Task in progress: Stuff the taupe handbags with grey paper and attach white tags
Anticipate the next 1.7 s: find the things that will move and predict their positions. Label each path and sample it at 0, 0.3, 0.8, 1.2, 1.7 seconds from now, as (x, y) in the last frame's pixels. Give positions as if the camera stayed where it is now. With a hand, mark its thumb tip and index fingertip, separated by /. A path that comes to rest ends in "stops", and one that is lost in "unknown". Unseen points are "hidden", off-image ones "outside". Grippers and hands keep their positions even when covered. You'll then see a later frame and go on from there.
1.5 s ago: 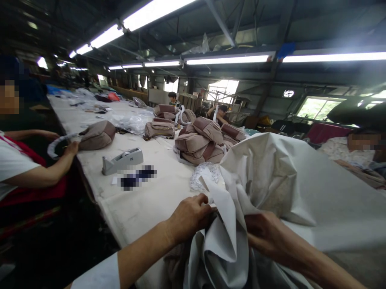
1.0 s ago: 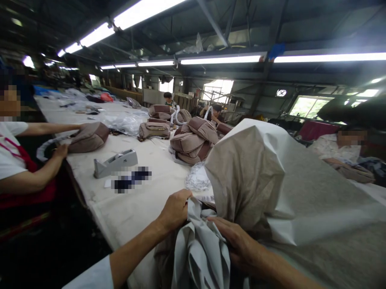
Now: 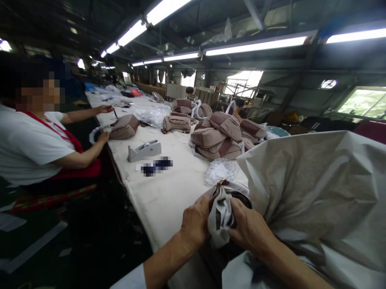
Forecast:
taupe handbag: (217, 233) (219, 227) (218, 226) (212, 231) (208, 226)
left hand: (216, 215)/(212, 209) (215, 216)/(216, 215) (218, 210)/(217, 203) (214, 208)/(212, 202) (211, 212)/(211, 221)
right hand: (226, 227)/(225, 208) (236, 207)/(236, 212) (235, 212)/(234, 215) (236, 223)/(232, 208) unknown

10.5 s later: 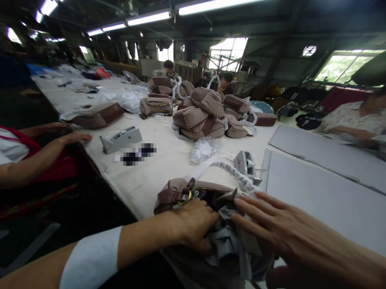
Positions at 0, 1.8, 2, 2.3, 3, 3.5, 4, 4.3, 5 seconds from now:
taupe handbag: (205, 241) (204, 230) (204, 231) (208, 230) (206, 227) (207, 224) (208, 229) (206, 230) (204, 228)
crumpled grey paper sheet: (228, 229) (208, 211) (207, 212) (207, 210) (210, 206) (193, 199) (195, 198) stops
left hand: (211, 256)/(215, 225) (169, 205)/(171, 211) unknown
right hand: (265, 281)/(235, 221) (248, 244)/(245, 244) (260, 249)/(261, 254) (247, 256)/(219, 220) (251, 228)/(254, 241) (278, 229)/(285, 208) (262, 222)/(263, 213) (258, 222)/(260, 208) (269, 229)/(263, 211)

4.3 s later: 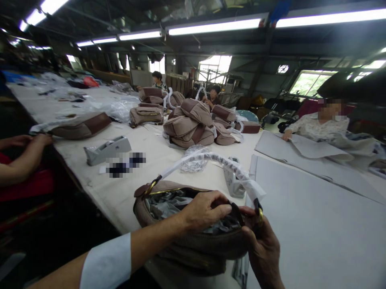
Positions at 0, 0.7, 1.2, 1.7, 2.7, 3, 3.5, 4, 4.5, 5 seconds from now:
taupe handbag: (193, 237) (192, 235) (193, 231) (190, 226) (186, 234) (185, 235) (184, 234) (183, 225) (188, 223) (185, 221)
left hand: (231, 213)/(233, 210) (241, 228)/(238, 233) (246, 226)/(246, 232) (214, 212)/(211, 221) (215, 219)/(208, 228) (212, 223)/(209, 230) (203, 217)/(202, 221) (196, 206)/(194, 210) (186, 199)/(187, 199) (170, 175)/(167, 177)
right hand: (241, 224)/(243, 210) (251, 229)/(246, 213) (245, 224)/(242, 210) (235, 218)/(235, 213) (224, 230)/(218, 225) (226, 231)/(223, 232) (226, 233)/(219, 229) (219, 226)/(213, 222) (225, 222)/(219, 222) (232, 242)/(218, 232)

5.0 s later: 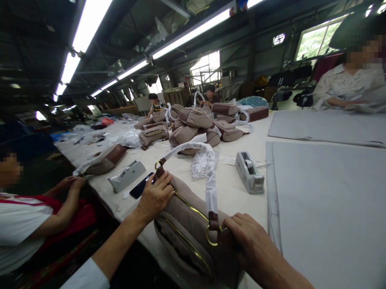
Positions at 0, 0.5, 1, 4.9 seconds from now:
taupe handbag: (194, 233) (198, 234) (234, 213) (232, 145)
left hand: (174, 190)/(173, 192) (156, 179)/(157, 181) (155, 251)/(164, 241) (290, 263)/(295, 259)
right hand: (248, 248)/(230, 239) (241, 229)/(236, 236) (276, 260)/(253, 252) (356, 238)/(349, 245)

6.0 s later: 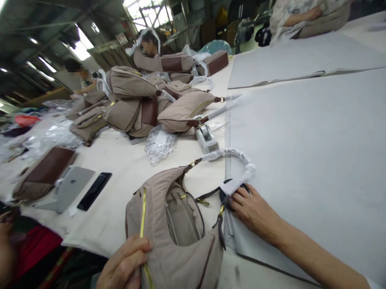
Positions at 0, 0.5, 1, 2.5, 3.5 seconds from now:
taupe handbag: (169, 237) hidden hidden (142, 237) (142, 237)
coiled dark strap: (232, 193) (191, 186) stops
flat grey paper sheet: (311, 165) (311, 165) (311, 165) (346, 168) (337, 193)
right hand: (230, 206)/(229, 205) (210, 192)/(204, 176) (219, 187)/(219, 182) (253, 194)/(260, 199) outside

